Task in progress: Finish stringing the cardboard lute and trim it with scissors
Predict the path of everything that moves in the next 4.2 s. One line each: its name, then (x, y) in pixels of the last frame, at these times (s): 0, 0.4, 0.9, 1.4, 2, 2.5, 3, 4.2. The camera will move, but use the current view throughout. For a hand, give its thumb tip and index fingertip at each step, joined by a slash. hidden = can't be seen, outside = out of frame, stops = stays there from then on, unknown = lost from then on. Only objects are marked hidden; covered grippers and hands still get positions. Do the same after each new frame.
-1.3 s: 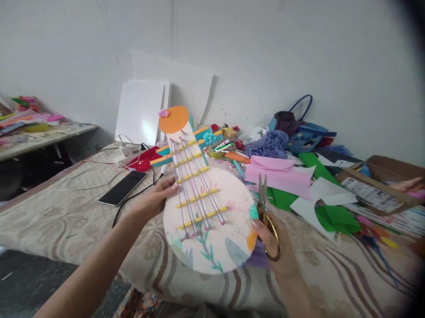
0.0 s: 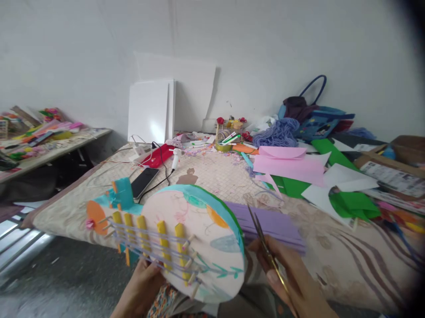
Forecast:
decorated cardboard lute: (171, 237) (173, 232) (168, 225) (167, 227) (167, 229) (167, 230) (168, 233) (169, 234)
gold-handled scissors: (269, 256) (259, 263) (251, 270) (251, 270) (252, 270) (251, 268) (258, 271) (261, 270)
left hand: (163, 263)/(166, 239) (167, 257)/(166, 229) (163, 254)/(164, 228) (162, 255)/(162, 228) (161, 257)/(163, 227) (160, 257)/(161, 228) (162, 260)/(164, 232) (163, 260)/(165, 231)
right hand: (266, 271)/(258, 244) (256, 279)/(251, 254) (244, 281)/(244, 273) (243, 280)/(245, 278) (243, 278)/(248, 280) (243, 275)/(248, 277) (251, 284)/(256, 283) (255, 285)/(258, 279)

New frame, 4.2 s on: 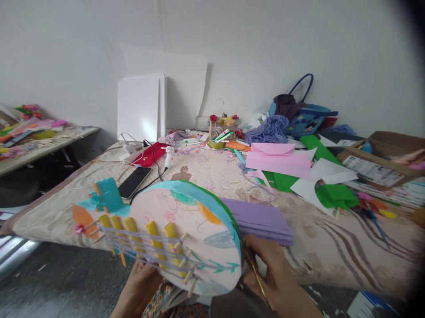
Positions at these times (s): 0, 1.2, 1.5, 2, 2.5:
right hand: (245, 275)/(249, 270) (242, 269)/(250, 268) (240, 264)/(254, 268) (240, 263)/(252, 269) (244, 277)/(251, 268)

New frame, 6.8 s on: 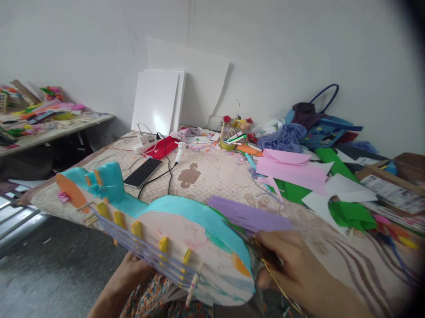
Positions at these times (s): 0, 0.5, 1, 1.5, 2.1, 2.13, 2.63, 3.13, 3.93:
decorated cardboard lute: (162, 240) (161, 241) (160, 242) (159, 244) (159, 245) (159, 245) (159, 245) (159, 239) (160, 217)
gold-handled scissors: (262, 258) (260, 257) (259, 255) (261, 255) (264, 261) (263, 261) (262, 259) (268, 238) (277, 218)
left hand: (161, 258)/(160, 248) (159, 258)/(158, 247) (159, 259)/(159, 250) (156, 259)/(157, 251) (154, 262)/(154, 253) (154, 263)/(153, 254) (155, 263)/(153, 257) (154, 259)/(154, 250) (153, 243)/(151, 220)
right hand: (250, 280)/(269, 269) (247, 271)/(268, 267) (250, 280)/(267, 267) (248, 264)/(266, 265) (257, 288)/(271, 272) (257, 288)/(272, 272) (252, 282)/(273, 273) (251, 241)/(271, 254) (276, 211)/(258, 218)

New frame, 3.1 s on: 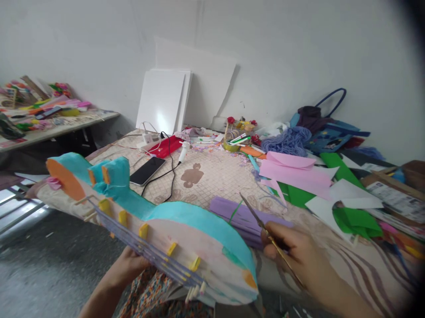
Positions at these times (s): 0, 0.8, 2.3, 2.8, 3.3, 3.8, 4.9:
decorated cardboard lute: (162, 238) (163, 215) (166, 201) (168, 199) (171, 195) (169, 195) (164, 202)
gold-handled scissors: (273, 241) (283, 221) (270, 228) (240, 245) (231, 237) (230, 239) (233, 242)
left hand: (157, 257)/(157, 248) (156, 241)/(154, 218) (166, 221)/(160, 200) (170, 219)/(163, 198) (174, 216)/(167, 197) (170, 219)/(162, 199) (161, 225)/(160, 203)
right hand: (256, 243)/(276, 257) (281, 215)/(262, 220) (254, 229)/(248, 232) (231, 253)/(228, 257) (221, 243)/(221, 248) (221, 241)/(220, 247) (224, 245)/(223, 253)

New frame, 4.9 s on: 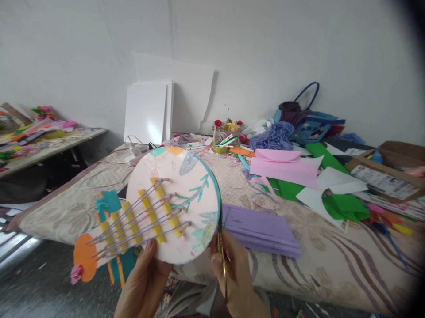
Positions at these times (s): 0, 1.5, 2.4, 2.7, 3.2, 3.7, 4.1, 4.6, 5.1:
decorated cardboard lute: (151, 216) (147, 223) (147, 223) (147, 224) (147, 224) (147, 226) (147, 228) stops
gold-handled scissors: (221, 247) (223, 253) (222, 253) (221, 253) (222, 253) (222, 254) (224, 255) (227, 253) (230, 252)
left hand: (149, 240)/(147, 217) (143, 250)/(143, 224) (144, 250)/(143, 224) (146, 252)/(143, 226) (147, 253)/(143, 227) (145, 255)/(143, 229) (141, 257)/(142, 232) (140, 260)/(144, 234) (145, 261)/(144, 233)
right hand: (211, 252)/(212, 260) (216, 270)/(209, 258) unknown

